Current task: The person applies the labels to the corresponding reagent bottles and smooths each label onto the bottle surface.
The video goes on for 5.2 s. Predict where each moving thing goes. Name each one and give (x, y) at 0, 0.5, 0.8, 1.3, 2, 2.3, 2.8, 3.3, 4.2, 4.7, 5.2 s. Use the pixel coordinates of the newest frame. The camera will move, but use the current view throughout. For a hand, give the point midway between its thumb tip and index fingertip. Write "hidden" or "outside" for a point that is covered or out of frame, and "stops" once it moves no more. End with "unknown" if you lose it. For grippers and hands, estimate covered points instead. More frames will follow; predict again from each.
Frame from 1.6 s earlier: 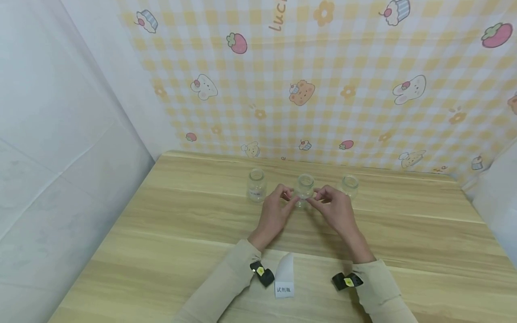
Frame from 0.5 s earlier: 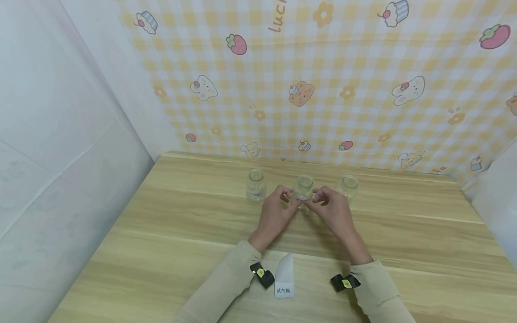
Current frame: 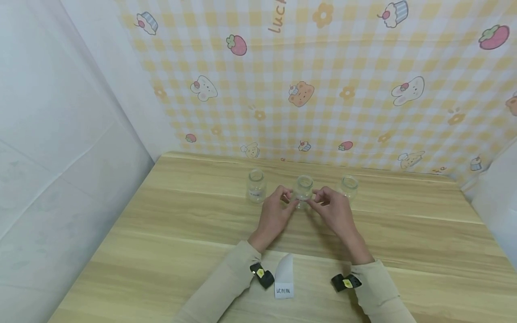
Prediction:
white printed label: (284, 291) (284, 291) (284, 291) (284, 291) (284, 291) (284, 291) (284, 291) (284, 291) (322, 265) (330, 264) (336, 264)
white label backing sheet: (284, 276) (284, 276) (284, 276) (284, 276) (284, 276) (284, 276) (284, 276) (285, 275) (328, 242) (332, 243) (339, 239)
left hand: (292, 201) (292, 200) (293, 201) (292, 200) (291, 200) (289, 201) (283, 229) (289, 248) (324, 246) (323, 249) (327, 258)
right hand: (310, 204) (310, 203) (310, 203) (309, 203) (311, 203) (313, 204) (309, 227) (291, 267) (339, 239) (339, 251) (344, 249)

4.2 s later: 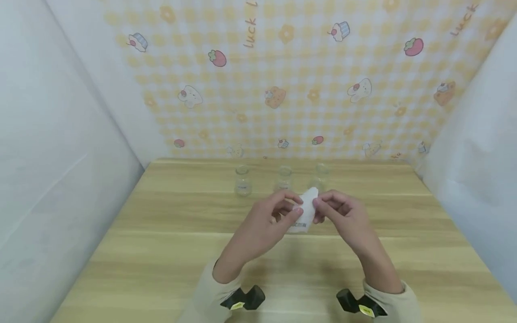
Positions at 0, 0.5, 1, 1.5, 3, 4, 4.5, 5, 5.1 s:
white printed label: (299, 225) (305, 222) (309, 220) (308, 220) stops
white label backing sheet: (304, 211) (307, 209) (311, 204) (310, 204) (308, 202) (312, 200) (309, 203) stops

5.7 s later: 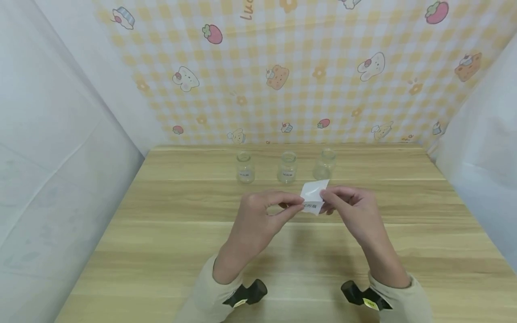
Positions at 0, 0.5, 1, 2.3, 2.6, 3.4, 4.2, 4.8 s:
white printed label: (311, 206) (309, 203) (303, 200) (303, 197) (305, 197) (311, 192) (322, 186) (327, 180)
white label backing sheet: (314, 195) (315, 192) (286, 223) (281, 247) (281, 247) (281, 247) (281, 247) hidden
left hand: (300, 208) (297, 203) (294, 199) (294, 197) (296, 196) (301, 193) (313, 189) (320, 182)
right hand: (319, 194) (320, 192) (289, 219) (311, 202) (312, 200) (320, 194) (328, 187) (332, 183)

